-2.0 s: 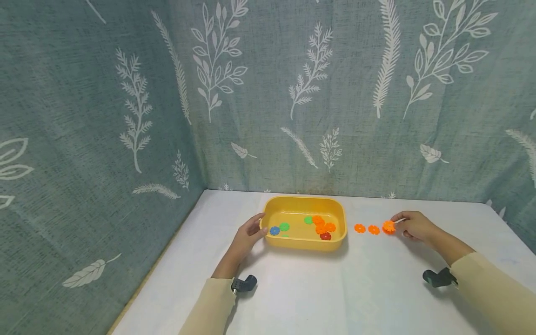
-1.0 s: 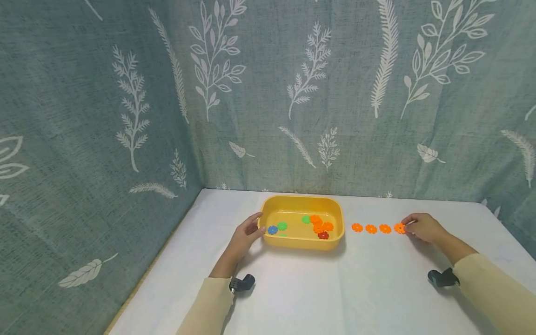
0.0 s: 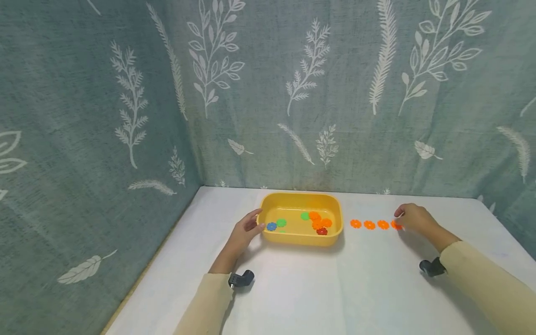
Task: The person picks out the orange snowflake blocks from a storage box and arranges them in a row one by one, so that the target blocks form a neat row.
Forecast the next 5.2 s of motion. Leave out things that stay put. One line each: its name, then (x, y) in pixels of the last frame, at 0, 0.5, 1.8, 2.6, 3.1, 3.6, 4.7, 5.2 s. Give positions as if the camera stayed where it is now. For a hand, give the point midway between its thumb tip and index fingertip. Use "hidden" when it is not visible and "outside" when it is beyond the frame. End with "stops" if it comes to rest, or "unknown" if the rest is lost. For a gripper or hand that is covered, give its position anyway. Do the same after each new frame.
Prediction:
orange snowflake block: (317, 221) (317, 221) hidden (304, 224) (304, 223) (302, 223) (302, 218) (314, 214)
right hand: (389, 220) (363, 214) (311, 217) (295, 217) (299, 222) (297, 223) (298, 215) (310, 213)

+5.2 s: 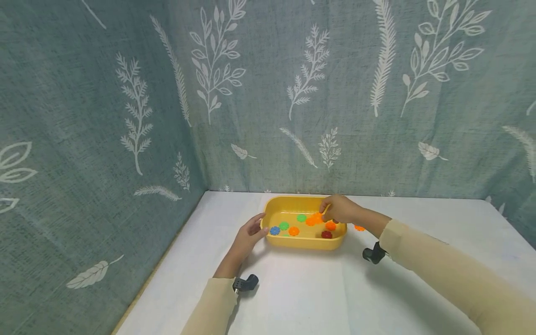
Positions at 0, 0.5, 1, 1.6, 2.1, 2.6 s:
orange snowflake block: (317, 218) (338, 210) (359, 212) (382, 210) (396, 216) (408, 223)
right hand: (314, 216) (333, 208) (354, 211) (376, 209) (392, 215) (403, 221)

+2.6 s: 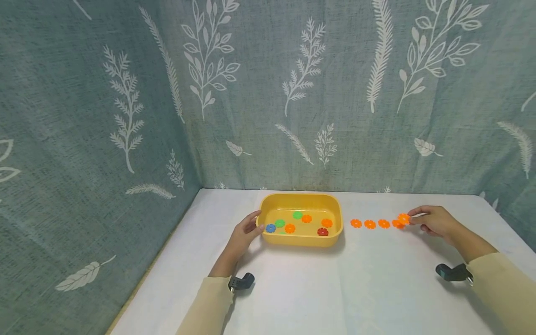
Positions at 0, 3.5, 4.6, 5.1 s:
orange snowflake block: (404, 220) (414, 225) stops
right hand: (399, 218) (398, 213) (337, 205) (311, 214)

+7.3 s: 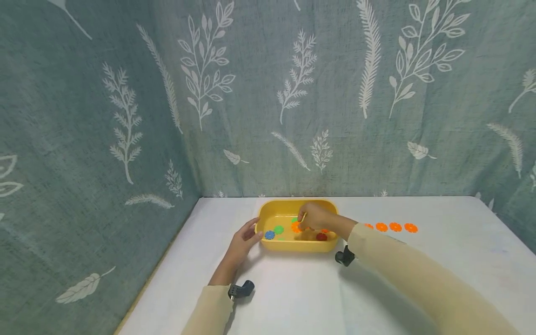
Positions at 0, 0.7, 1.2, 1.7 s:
orange snowflake block: (297, 227) (315, 219) (333, 211) (357, 207)
right hand: (292, 225) (310, 218) (328, 208) (351, 205)

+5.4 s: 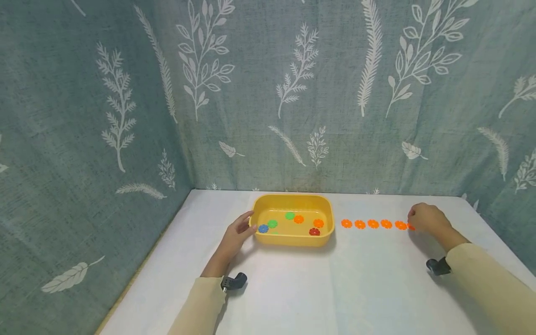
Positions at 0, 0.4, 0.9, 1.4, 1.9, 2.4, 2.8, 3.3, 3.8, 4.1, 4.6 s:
orange snowflake block: (299, 219) (299, 219) (299, 219) (299, 219) (299, 219) (298, 219) (298, 217) (297, 218) (304, 209) (317, 206) (340, 200)
right hand: (404, 221) (369, 209) (323, 202) (308, 208) (297, 215) (293, 218) (291, 217) (291, 215) (298, 208) (309, 205) (334, 200)

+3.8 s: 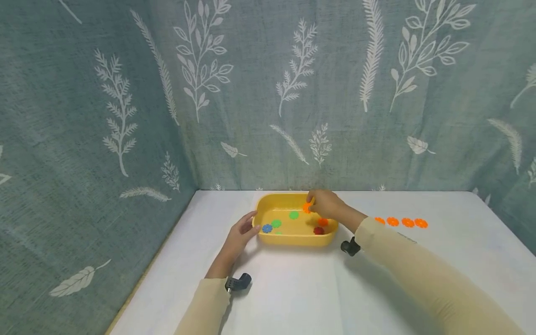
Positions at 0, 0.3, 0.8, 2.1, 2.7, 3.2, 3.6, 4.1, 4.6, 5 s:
orange snowflake block: (307, 207) (320, 205) (344, 198) (407, 208) (429, 216) (435, 220) stops
right hand: (301, 207) (312, 204) (337, 198) (399, 205) (423, 212) (431, 217) (430, 219) (433, 221) (437, 218) (407, 205)

